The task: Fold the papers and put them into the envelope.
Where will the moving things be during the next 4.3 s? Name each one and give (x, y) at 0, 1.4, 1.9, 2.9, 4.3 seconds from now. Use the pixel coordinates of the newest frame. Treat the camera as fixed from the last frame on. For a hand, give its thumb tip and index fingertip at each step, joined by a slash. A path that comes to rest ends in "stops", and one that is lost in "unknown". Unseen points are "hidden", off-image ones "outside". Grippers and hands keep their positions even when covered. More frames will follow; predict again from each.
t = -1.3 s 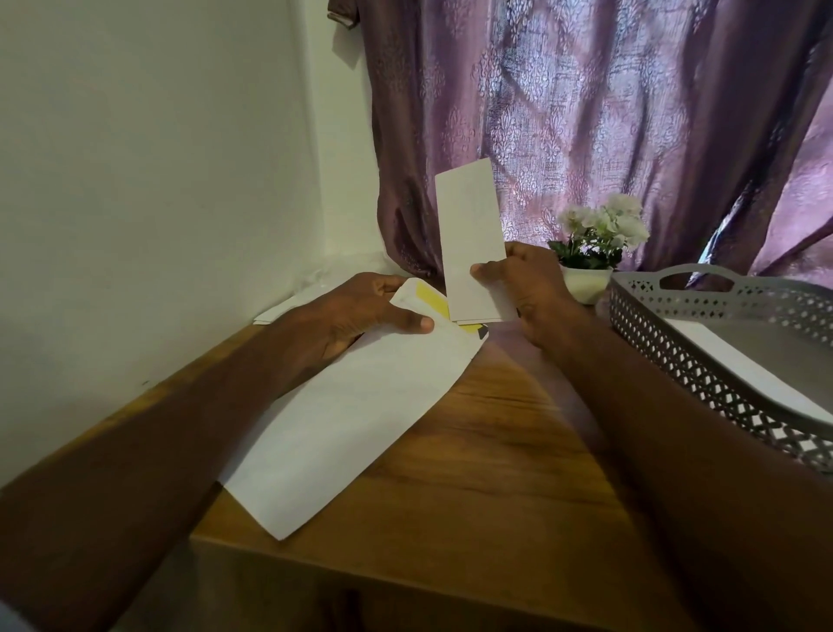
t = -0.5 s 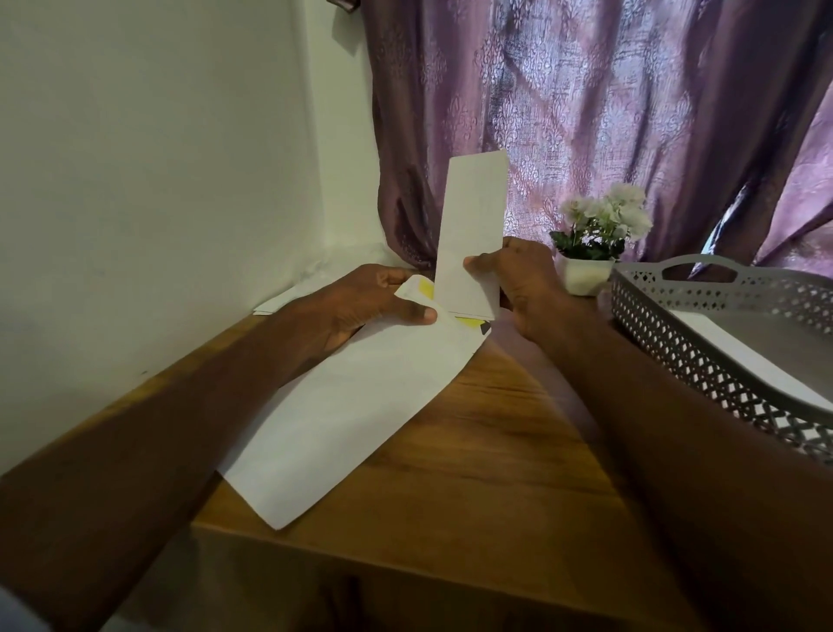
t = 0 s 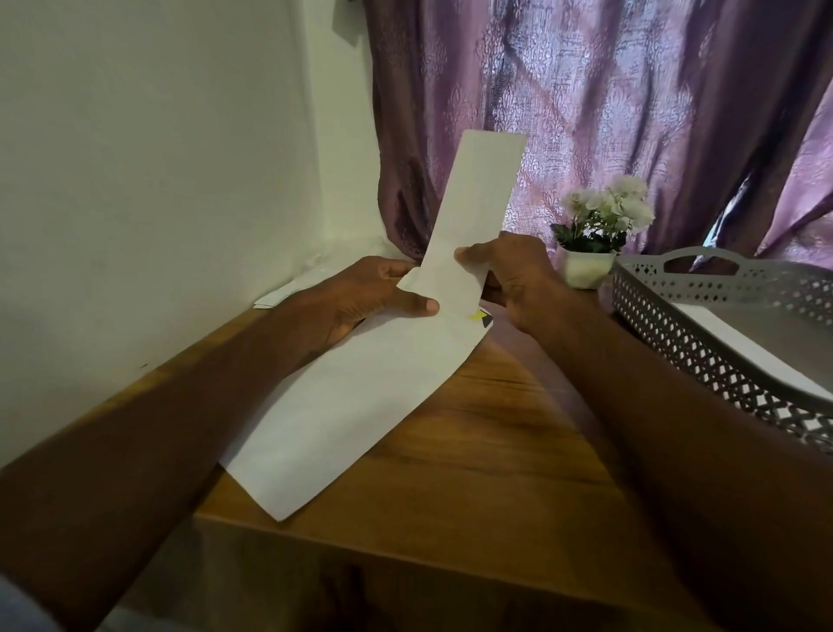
folded white paper: (471, 219) (453, 239) (448, 235) (452, 253) (459, 245)
left hand: (438, 307)/(438, 282) (437, 309)/(435, 286) (436, 310)/(435, 285) (433, 304)/(438, 288) (428, 292)/(431, 276)
right hand: (457, 260)/(467, 249) (449, 270)/(457, 255) (446, 271)/(456, 260) (460, 280)/(460, 269) (454, 276)/(462, 270)

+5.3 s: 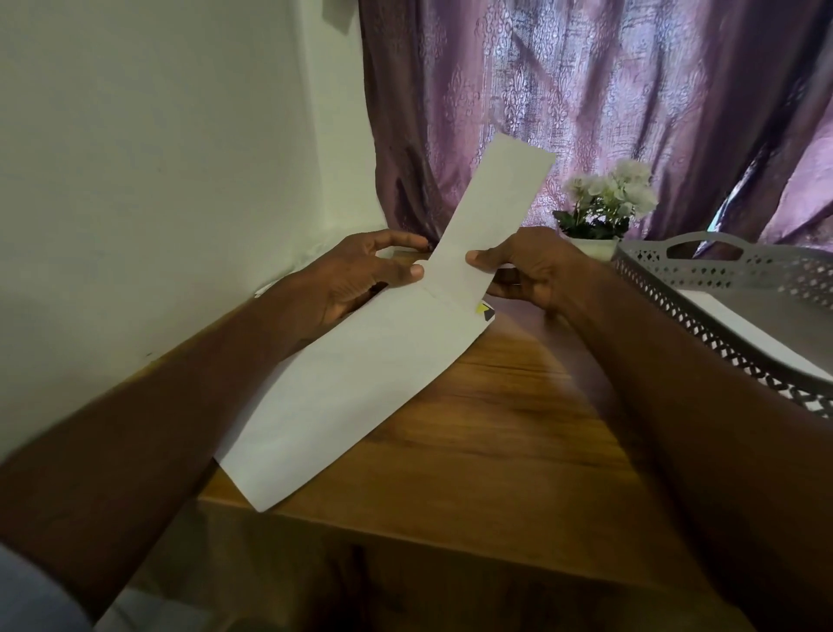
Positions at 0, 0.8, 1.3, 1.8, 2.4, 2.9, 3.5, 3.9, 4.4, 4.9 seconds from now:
white envelope: (349, 378) (345, 374) (353, 364) (351, 364) (357, 352) (370, 345) (365, 351) (365, 350) (359, 358) (357, 360)
folded white paper: (484, 222) (482, 240) (477, 235) (466, 240) (455, 258) (465, 236) (457, 233) (453, 242) (455, 246) (449, 253)
left hand: (426, 273)/(428, 246) (413, 270)/(420, 262) (430, 278)/(435, 268) (440, 298)/(444, 277) (434, 279)/(429, 245) (420, 271)/(421, 278) (414, 267)/(411, 270) stops
right hand: (467, 263)/(474, 250) (468, 268)/(469, 254) (452, 278)/(456, 272) (447, 276)/(452, 269) (451, 284)/(447, 276) (464, 252)/(464, 252) (469, 240)/(472, 246) (469, 244)/(472, 249) (481, 240)/(486, 242) (469, 251)/(472, 252)

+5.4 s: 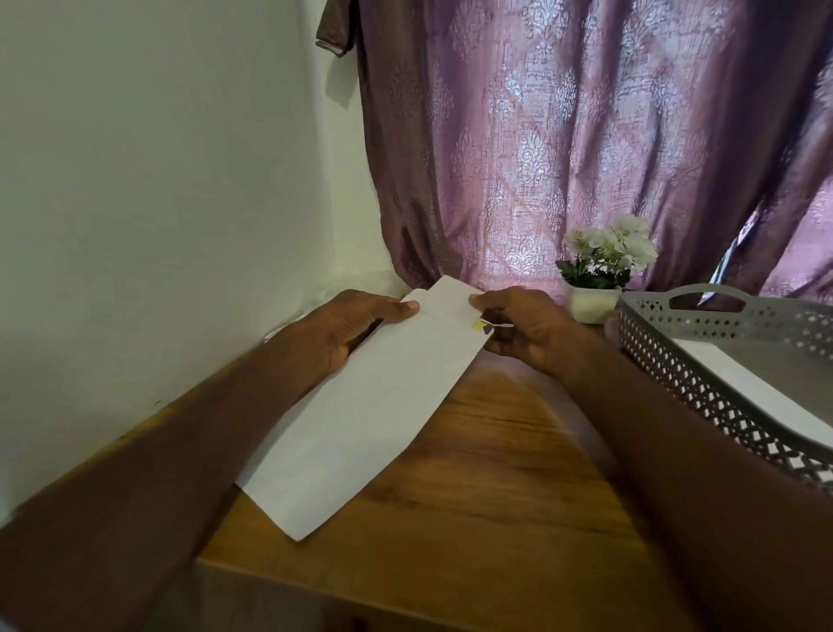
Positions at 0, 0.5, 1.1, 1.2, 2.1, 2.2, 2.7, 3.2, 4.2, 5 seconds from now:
white envelope: (363, 409) (365, 410) (364, 409) (365, 408) (374, 414) (373, 414) (378, 410) (382, 416) (397, 406) (421, 421)
right hand: (470, 304)/(472, 307) (469, 309)/(473, 311) (460, 311)/(460, 315) (454, 308)/(457, 315) (455, 325)/(455, 312) (456, 327)/(455, 313) (455, 294)/(451, 311) (461, 267)/(462, 314) (453, 314)/(463, 310) (449, 315)/(451, 312)

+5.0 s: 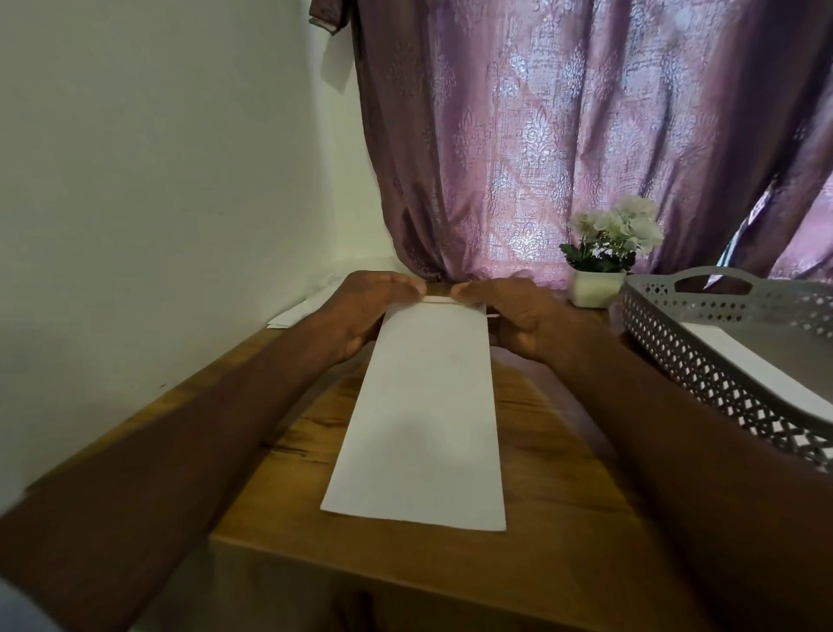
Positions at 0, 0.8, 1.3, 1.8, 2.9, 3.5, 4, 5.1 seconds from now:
white envelope: (424, 404) (415, 399) (424, 397) (435, 397) (437, 395) (440, 371) (446, 285) (426, 400)
left hand: (426, 296)/(423, 293) (412, 293)/(405, 291) (415, 292)/(405, 288) (385, 290)/(393, 286) (409, 280)/(396, 297) (389, 274)/(377, 290) (345, 269)/(339, 259) (369, 380)/(358, 350)
right hand: (451, 299)/(454, 296) (455, 299)/(459, 287) (455, 276)/(458, 284) (457, 299)/(464, 283) (443, 307)/(442, 298) (443, 345)/(437, 340) (482, 275)/(472, 252) (381, 376)/(397, 355)

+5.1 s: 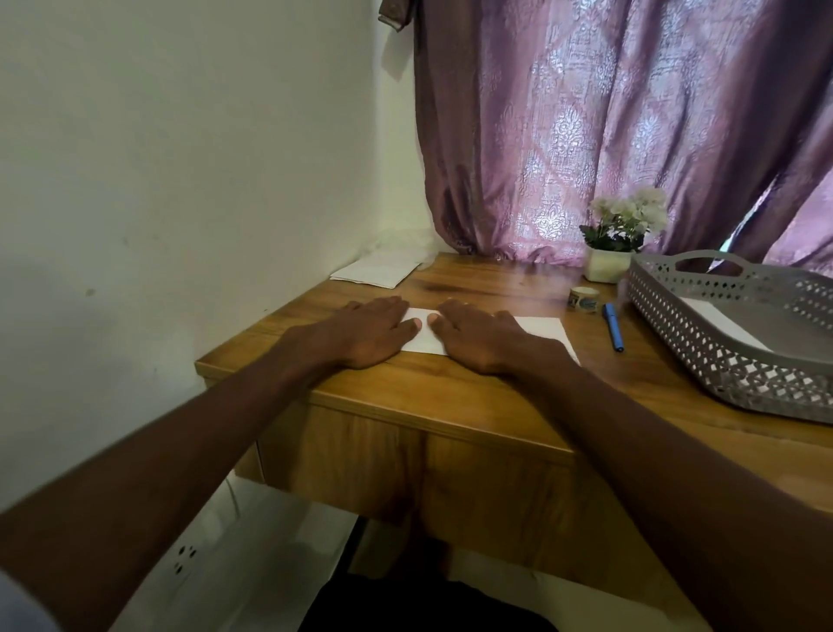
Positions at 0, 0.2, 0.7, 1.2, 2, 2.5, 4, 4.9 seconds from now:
white envelope: (462, 335) (456, 335) (454, 333) (457, 333) (478, 324) stops
left hand: (419, 318)/(407, 298) (417, 319)/(408, 298) (416, 320)/(415, 301) (416, 319)/(415, 300) (471, 273)/(470, 256) (489, 265)/(492, 253) (490, 259)/(492, 259) (492, 266)/(495, 265)
right hand: (428, 314)/(437, 304) (483, 322)/(490, 306) (454, 310)/(461, 293) (514, 323)/(525, 305) (576, 294)/(562, 279) (558, 287)/(552, 260) (511, 278)/(509, 265) (566, 293)/(580, 284)

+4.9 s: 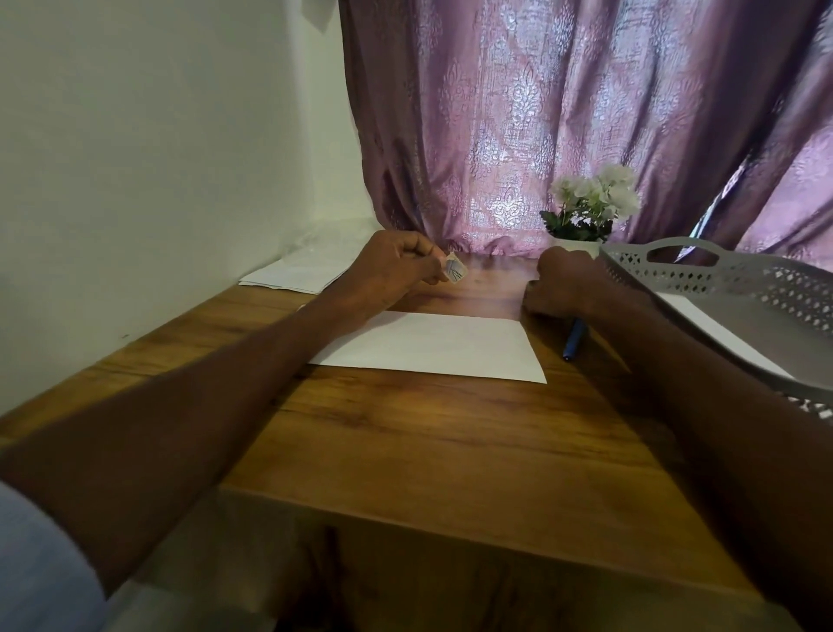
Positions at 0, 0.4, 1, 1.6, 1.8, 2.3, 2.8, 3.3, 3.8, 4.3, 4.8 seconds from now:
small postage stamp: (453, 268) (452, 269) (451, 275) (453, 262) (453, 261) (457, 259) (452, 256) (450, 253) (449, 253) (447, 238) (448, 247)
blue pen: (575, 336) (576, 336) (595, 351) hidden hidden hidden hidden hidden hidden hidden hidden
left hand: (438, 264)/(442, 262) (440, 263)/(442, 263) (440, 267)/(438, 268) (447, 253)/(449, 262) (449, 255)/(450, 269) (453, 243)/(457, 256) (450, 241)/(451, 251) (447, 239)/(443, 251) (449, 240)/(449, 248) (442, 227)/(444, 234) (444, 238)/(445, 240)
right hand: (527, 293)/(544, 282) (552, 293)/(564, 278) (566, 322)/(565, 290) (453, 265)/(459, 266) (454, 267)/(461, 268) (455, 264)/(461, 266) (445, 257)/(453, 264) (446, 246)/(457, 256) (447, 244)/(458, 257) (449, 226)/(454, 241) (452, 247)/(457, 252)

